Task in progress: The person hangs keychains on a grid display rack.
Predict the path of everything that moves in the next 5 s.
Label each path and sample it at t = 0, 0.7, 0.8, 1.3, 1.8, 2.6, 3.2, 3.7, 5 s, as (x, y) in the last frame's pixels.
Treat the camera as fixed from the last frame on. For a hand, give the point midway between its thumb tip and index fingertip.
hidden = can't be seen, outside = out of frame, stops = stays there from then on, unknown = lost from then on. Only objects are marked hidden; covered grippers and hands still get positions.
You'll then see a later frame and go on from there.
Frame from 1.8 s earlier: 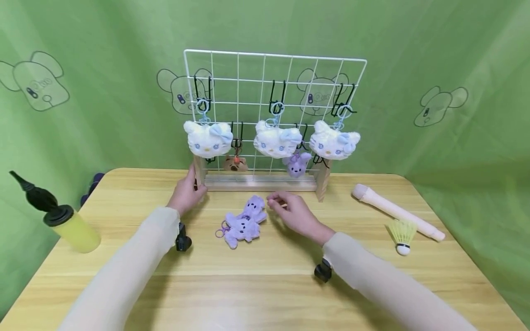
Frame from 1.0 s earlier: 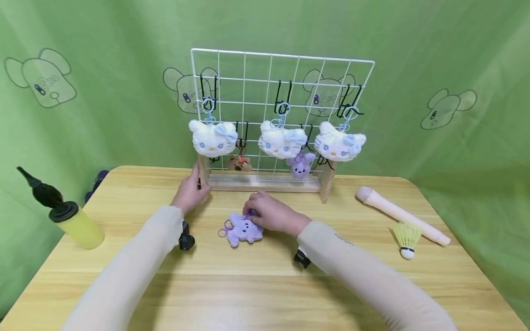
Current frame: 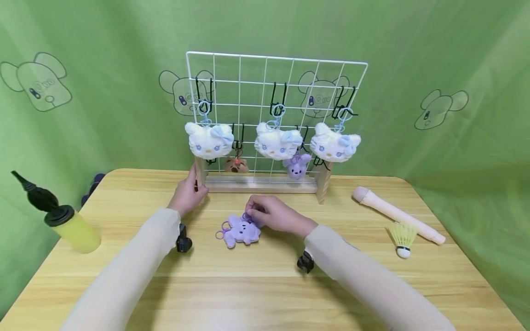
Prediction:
purple plush bunny keychain: (257, 218) (256, 214) (256, 212) (251, 209) (249, 206) (226, 195) (217, 187) (212, 189) (214, 181)
right hand: (261, 213) (268, 201) (269, 197) (269, 187) (264, 183) (241, 171) (231, 164) (228, 164) (245, 192)

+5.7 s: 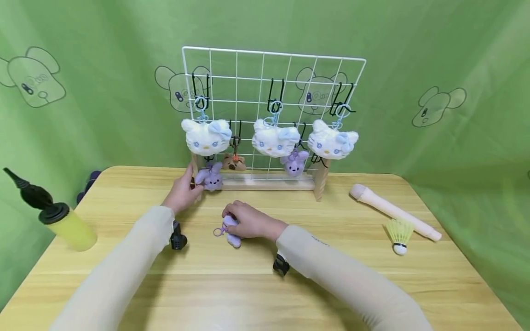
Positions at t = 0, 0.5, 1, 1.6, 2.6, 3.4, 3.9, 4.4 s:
purple plush bunny keychain: (237, 231) (245, 232) (251, 235) (255, 238) (263, 240) (292, 234) (317, 209) (320, 195)
right hand: (239, 222) (247, 224) (251, 227) (253, 226) (257, 222) (299, 200) (336, 177) (341, 165)

